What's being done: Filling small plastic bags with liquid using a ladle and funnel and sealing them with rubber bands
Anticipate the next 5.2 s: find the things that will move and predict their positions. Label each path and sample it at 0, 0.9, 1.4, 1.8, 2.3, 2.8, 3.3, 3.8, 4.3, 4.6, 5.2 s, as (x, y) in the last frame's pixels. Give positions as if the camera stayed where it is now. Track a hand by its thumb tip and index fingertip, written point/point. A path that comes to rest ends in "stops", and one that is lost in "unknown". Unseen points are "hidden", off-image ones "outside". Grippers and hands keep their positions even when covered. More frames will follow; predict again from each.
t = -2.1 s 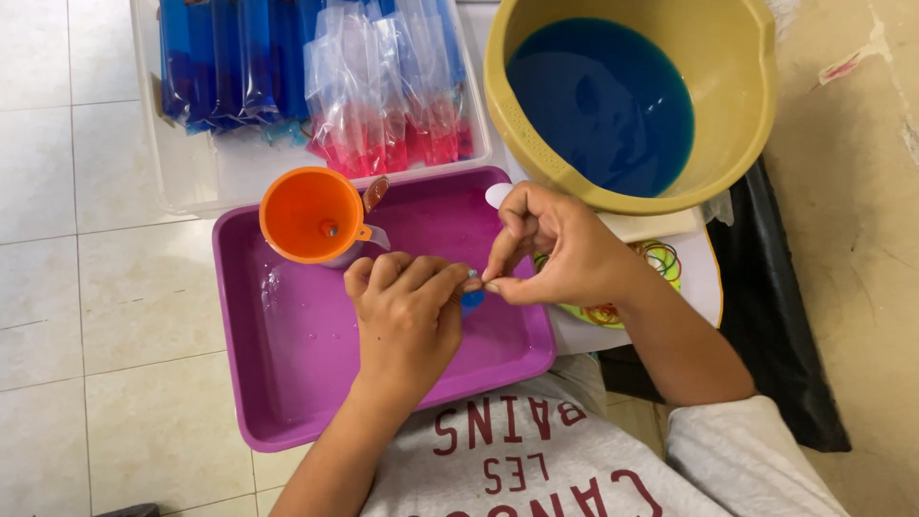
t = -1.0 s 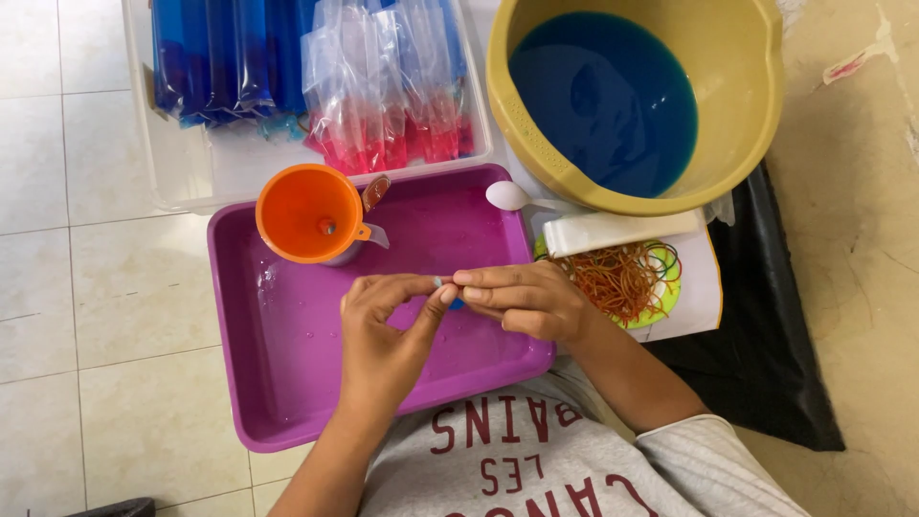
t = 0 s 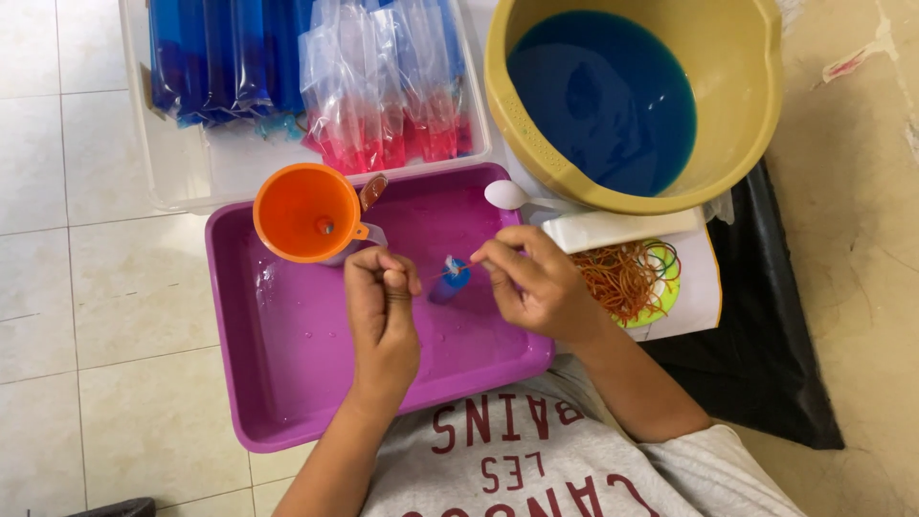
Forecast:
plastic bag of blue liquid: (451, 279) (462, 287) (462, 277) (460, 276) (455, 276) (453, 280) (460, 293) (459, 294) (465, 308) (478, 321) (477, 325)
red rubber band: (454, 271) (462, 279) (458, 274) (454, 270) (450, 265) (453, 274) (456, 290) hidden hidden hidden hidden
left hand: (392, 268)/(401, 270) (445, 274)/(452, 270) (456, 282)/(449, 269) (454, 284)/(449, 274) (452, 279)/(445, 267) (442, 281)/(437, 276) (436, 285)/(431, 282) (475, 309)/(475, 311) (463, 311)/(475, 310) (475, 320)/(466, 256) (488, 314)/(479, 314)
right hand: (485, 256)/(477, 252) (479, 280)/(475, 292) (478, 267)/(479, 278) (463, 286)/(463, 260) (465, 282)/(458, 263) (466, 281)/(466, 271) (500, 257)/(499, 258) (481, 295)/(481, 292) (487, 301)/(483, 296) (485, 292)/(503, 269) (490, 308)/(512, 297)

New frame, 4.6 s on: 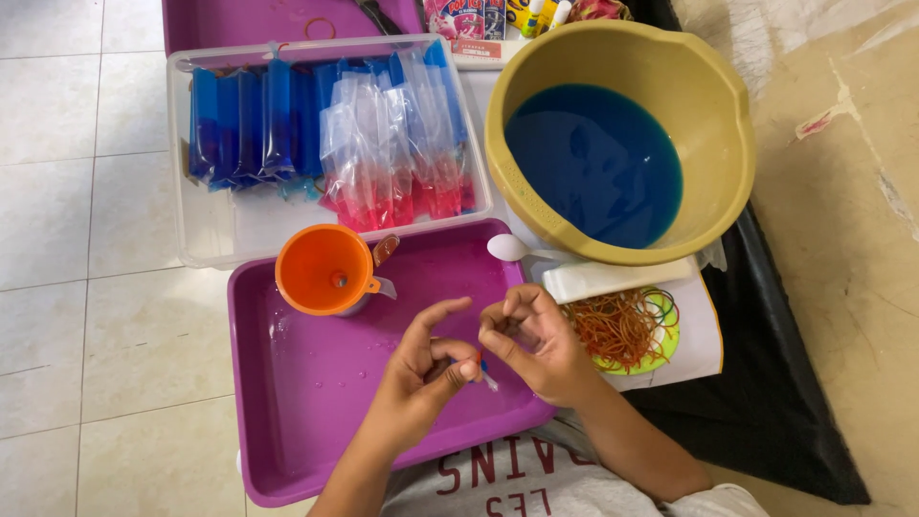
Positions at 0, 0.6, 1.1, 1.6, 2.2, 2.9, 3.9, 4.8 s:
plastic bag of blue liquid: (482, 368) (481, 371) (484, 365) (486, 361) (479, 359) (482, 341) (479, 335) (464, 342)
left hand: (479, 366)/(470, 305) (491, 361)/(483, 361) (489, 349)/(481, 354) (492, 342)/(485, 348) (485, 322)/(482, 318) (480, 314)/(479, 318) (468, 314)/(469, 316) (441, 316)/(439, 320)
right hand: (488, 340)/(505, 317) (494, 355)/(514, 345) (490, 350)/(487, 340) (491, 348)/(485, 336) (489, 342)/(477, 335) (490, 315)/(476, 323) (479, 314)/(478, 317) (520, 285)/(512, 284)

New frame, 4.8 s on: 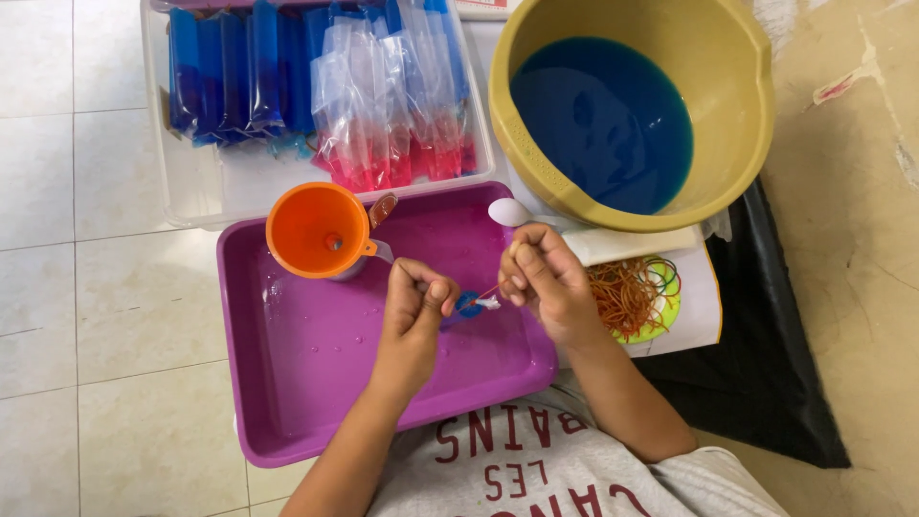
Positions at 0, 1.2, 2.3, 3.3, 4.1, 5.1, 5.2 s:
plastic bag of blue liquid: (464, 306) (485, 324) outside (187, 31) (186, 64) stops
red rubber band: (484, 296) (512, 319) outside hidden (168, 12) stops
left hand: (441, 279)/(439, 283) (496, 365)/(494, 299) (187, 60)/(159, 27) (225, 48)/(166, 1) (325, 321)/(262, 290) (441, 353)/(413, 319) (439, 352)/(412, 317)
right hand: (523, 249)/(515, 248) (536, 293)/(528, 296) (675, 265)/(694, 223) (672, 271)/(689, 237) (557, 240)/(542, 210) (416, 151)/(433, 109) (413, 156)/(437, 108)

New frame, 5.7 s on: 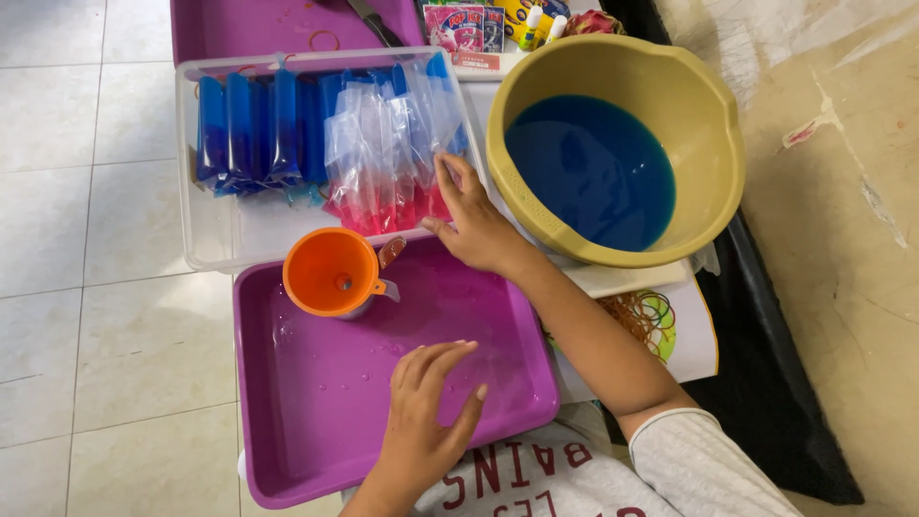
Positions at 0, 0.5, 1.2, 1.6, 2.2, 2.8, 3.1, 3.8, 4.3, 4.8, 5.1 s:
clear plastic bag with pink filling: (435, 161) (435, 163) (478, 264) (490, 344) (475, 333) (473, 326) (473, 323) (478, 326) (484, 331) (468, 343) (471, 346)
left hand: (482, 390)/(473, 348) (492, 389)/(494, 353) (472, 310)/(429, 251) (508, 347)/(535, 296) (471, 310)/(497, 278) (470, 312)/(497, 274) (472, 311)/(502, 279) (479, 323)/(511, 288) (484, 328)/(517, 294) (461, 328)/(501, 298) (468, 332)/(505, 299)
right hand: (423, 222)/(435, 155) (431, 221)/(445, 155) (507, 295)/(501, 272) (487, 377)/(484, 334) (473, 401)/(460, 392) (478, 379)/(466, 386) (479, 376)/(471, 384) (479, 367)/(479, 378) (481, 376)/(471, 375) (469, 386)/(459, 384) (470, 383)/(462, 388)

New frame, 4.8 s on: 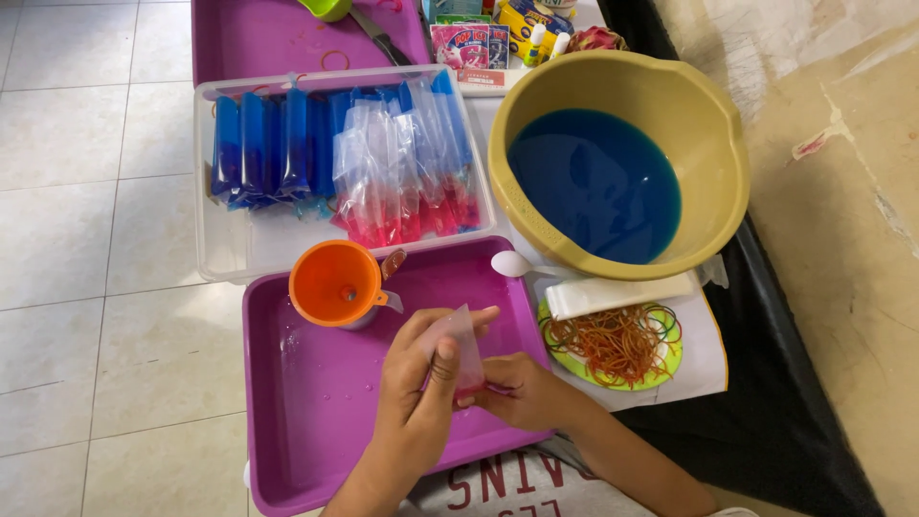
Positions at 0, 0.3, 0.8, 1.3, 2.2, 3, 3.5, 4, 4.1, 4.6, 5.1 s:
clear plastic bag with pink filling: (461, 356) (463, 359) (464, 362) (465, 360) (465, 355) (465, 356) (470, 360) (458, 356) (455, 354) (456, 329) (432, 361)
left hand: (448, 342)/(490, 312) (454, 346)/(495, 313) (456, 345)/(496, 315) (456, 349)/(494, 317) (457, 339)/(495, 309) (457, 339)/(496, 312) (463, 351)/(504, 323) (447, 332)/(491, 325) (447, 332)/(485, 317) (470, 334)/(505, 328) (460, 384)/(465, 373)
right hand: (465, 399)/(456, 397) (465, 396)/(457, 401) (462, 397)/(459, 405) (465, 394)/(459, 402) (464, 386)/(461, 394) (464, 391)/(458, 391) (470, 394)/(458, 386) (475, 400)/(455, 402) (472, 403)/(451, 402) (478, 398)/(459, 362) (413, 312)/(367, 303)

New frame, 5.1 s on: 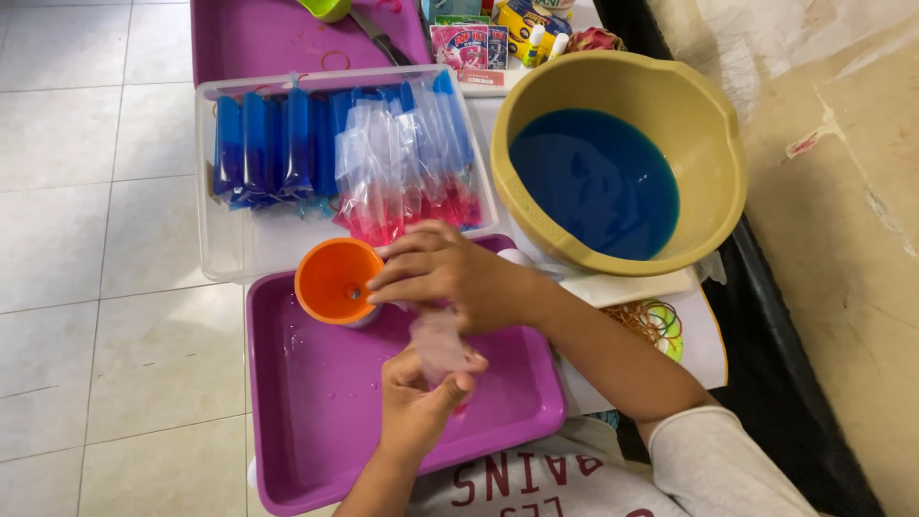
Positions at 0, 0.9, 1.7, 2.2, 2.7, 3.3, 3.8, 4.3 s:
clear plastic bag with pink filling: (442, 355) (451, 339) (463, 317) (469, 333) (477, 354) hidden hidden hidden
orange funnel: (340, 280) (371, 226) (560, 228) (552, 265) (552, 296) (531, 292) (525, 281) (515, 281)
left hand: (471, 377)/(475, 367) (472, 360)/(474, 355) (485, 337)/(482, 329) (496, 341)/(481, 338) (499, 363)/(497, 321) (492, 353)/(506, 314) (504, 336)/(512, 309) (501, 341)/(511, 311)
right hand: (420, 308)/(376, 299) (416, 267)/(411, 257) (633, 284)/(634, 285) (626, 300)/(607, 304) (632, 318)/(601, 329) (609, 325)/(578, 324) (612, 307)/(574, 312) (598, 312)/(566, 307)

